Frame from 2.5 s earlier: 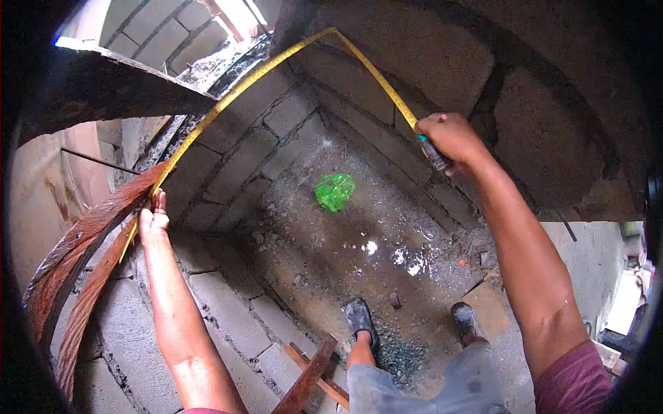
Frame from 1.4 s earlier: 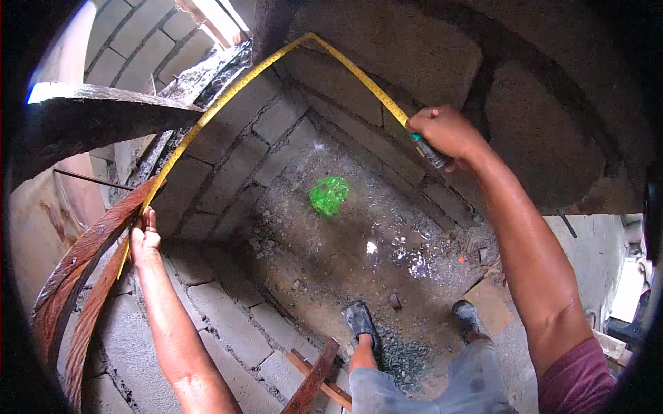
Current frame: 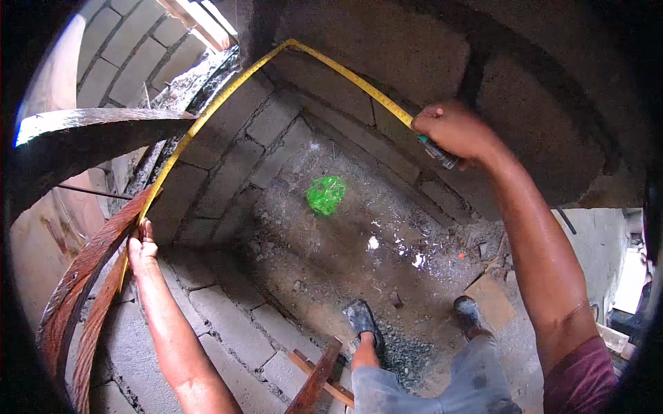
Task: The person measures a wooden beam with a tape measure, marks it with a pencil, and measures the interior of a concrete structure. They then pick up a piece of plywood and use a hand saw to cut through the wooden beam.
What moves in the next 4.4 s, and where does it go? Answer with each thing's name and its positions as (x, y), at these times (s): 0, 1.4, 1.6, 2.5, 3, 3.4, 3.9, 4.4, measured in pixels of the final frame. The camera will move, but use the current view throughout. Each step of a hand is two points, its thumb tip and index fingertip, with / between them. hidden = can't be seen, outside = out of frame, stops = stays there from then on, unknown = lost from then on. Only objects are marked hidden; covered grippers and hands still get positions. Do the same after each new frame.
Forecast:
yellow tape measure: (437, 151) (470, 161) (457, 154) (417, 114) (404, 113) (398, 110) stops
yellow pencil: (438, 112) (488, 151) (471, 149) (422, 111) (408, 110) (399, 105) stops
right hand: (417, 124)/(421, 128) (473, 151)/(473, 154) (460, 146)/(462, 149) (408, 111)/(427, 116) (394, 112)/(415, 116) (397, 105)/(406, 111) stops

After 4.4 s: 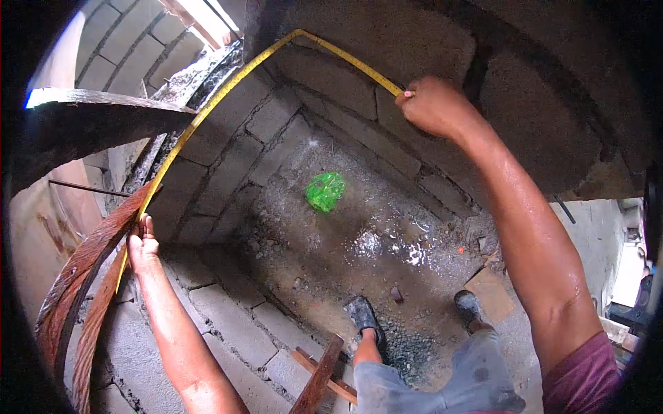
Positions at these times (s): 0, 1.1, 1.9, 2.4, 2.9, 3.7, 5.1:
yellow pencil: (407, 94) (406, 95) (404, 96) (409, 101) (407, 98) (404, 95) (419, 107)
right hand: (404, 94)/(412, 101) (401, 96)/(412, 103) (401, 94)/(412, 103) (408, 99)/(415, 107) (405, 98)/(413, 105) (402, 93)/(410, 102) (418, 110)/(425, 120)

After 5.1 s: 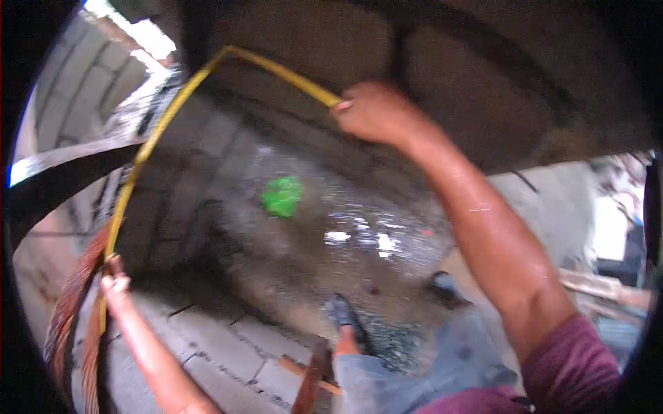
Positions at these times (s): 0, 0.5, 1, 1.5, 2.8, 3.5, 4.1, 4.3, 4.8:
yellow tape measure: (340, 108) (515, 301) (556, 329) (583, 314) (633, 169) (599, 84) (590, 88) (589, 94) (589, 94)
yellow pencil: (345, 105) (527, 293) (563, 327) (587, 314) (635, 171) (600, 84) (591, 89) (589, 93) (590, 95)
left hand: (108, 268)/(108, 256) (229, 315)/(231, 316) (521, 327)/(519, 328) (585, 249)/(576, 245) (606, 100)/(603, 104) (567, 63)/(565, 67) (572, 79)/(570, 82) (580, 88)/(575, 89) (590, 96)/(587, 90)
right hand: (342, 108)/(354, 116) (519, 306)/(513, 299) (563, 333)/(558, 330) (584, 309)/(580, 309) (634, 169)/(631, 168) (599, 83)/(597, 84) (591, 89)/(589, 87) (590, 95)/(588, 92) (590, 96)/(588, 92)

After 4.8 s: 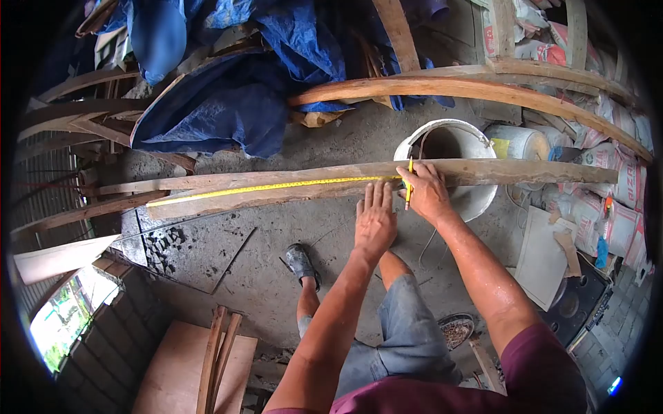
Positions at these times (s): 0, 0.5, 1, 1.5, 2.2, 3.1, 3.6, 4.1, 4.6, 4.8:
yellow tape measure: (404, 184) (410, 192) (408, 196) (407, 195) (406, 194) (355, 341) (387, 381) (486, 380) (564, 350) (586, 347)
yellow pencil: (409, 181) (418, 168) (386, 158) (384, 160) (388, 156) (366, 358) (400, 407) (499, 394) (564, 356) (583, 350)
left hand: (392, 213)/(384, 184) (400, 205)/(391, 178) (397, 207)/(391, 179) (398, 209)/(394, 179) (396, 210)/(391, 180) (215, 265)/(215, 274) (321, 327)/(320, 332) (507, 338)/(504, 337) (562, 306)/(557, 297) (583, 244)/(581, 247)
right hand: (407, 192)/(402, 170) (402, 161)/(403, 145) (376, 162)/(380, 160) (373, 163)/(379, 160) (379, 159)/(377, 153) (360, 378)/(361, 360) outside/(396, 403) (493, 401)/(497, 391) (567, 354)/(566, 345) (585, 346)/(585, 345)

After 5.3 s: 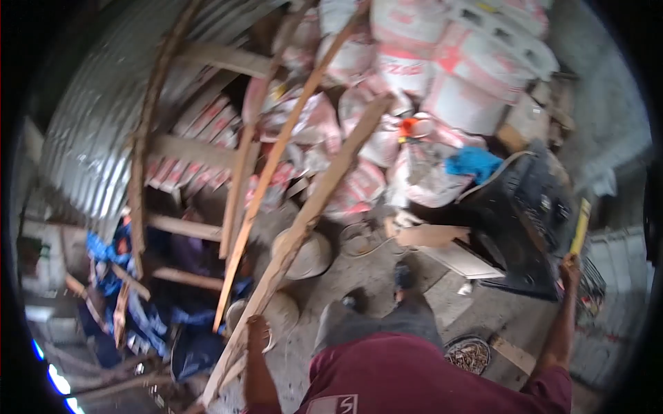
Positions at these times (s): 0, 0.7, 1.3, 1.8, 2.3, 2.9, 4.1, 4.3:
hand saw with blue handle: hidden (302, 202) (315, 202) (266, 211) (245, 282) (243, 395) outside outside
left hand: (256, 316)/(262, 315) (274, 229)/(272, 231) (304, 223)/(298, 215) (255, 217)/(254, 209) (246, 323)/(255, 324) outside outside outside
right hand: (566, 258)/(568, 254) (569, 263)/(574, 245) (545, 325)/(554, 319) (472, 291)/(477, 285) (348, 289)/(343, 281) outside/(261, 410) outside outside

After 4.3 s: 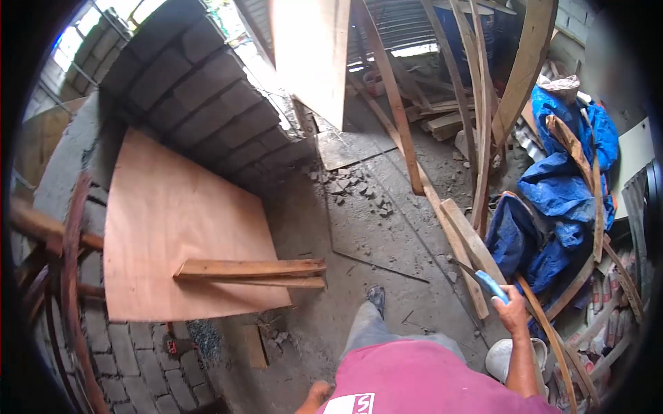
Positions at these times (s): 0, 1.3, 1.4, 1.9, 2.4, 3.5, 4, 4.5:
hand saw with blue handle: (480, 277) (433, 216) (424, 218) (341, 205) (366, 181) (358, 233) (436, 276) (449, 74)
light plywood sheet: (311, 54) (311, 54) (311, 54) (331, 13) (323, 13) (403, 32) (412, 47) (376, 35)
left hand: (338, 386)/(330, 389) outside outside outside outside outside (426, 25)/(420, 15) outside
right hand: (498, 299)/(502, 287) (426, 204)/(431, 217) (413, 199)/(420, 216) (335, 179)/(331, 189) (359, 156)/(368, 182) (343, 224)/(335, 239) (390, 232)/(386, 239) (377, 76)/(396, 87)

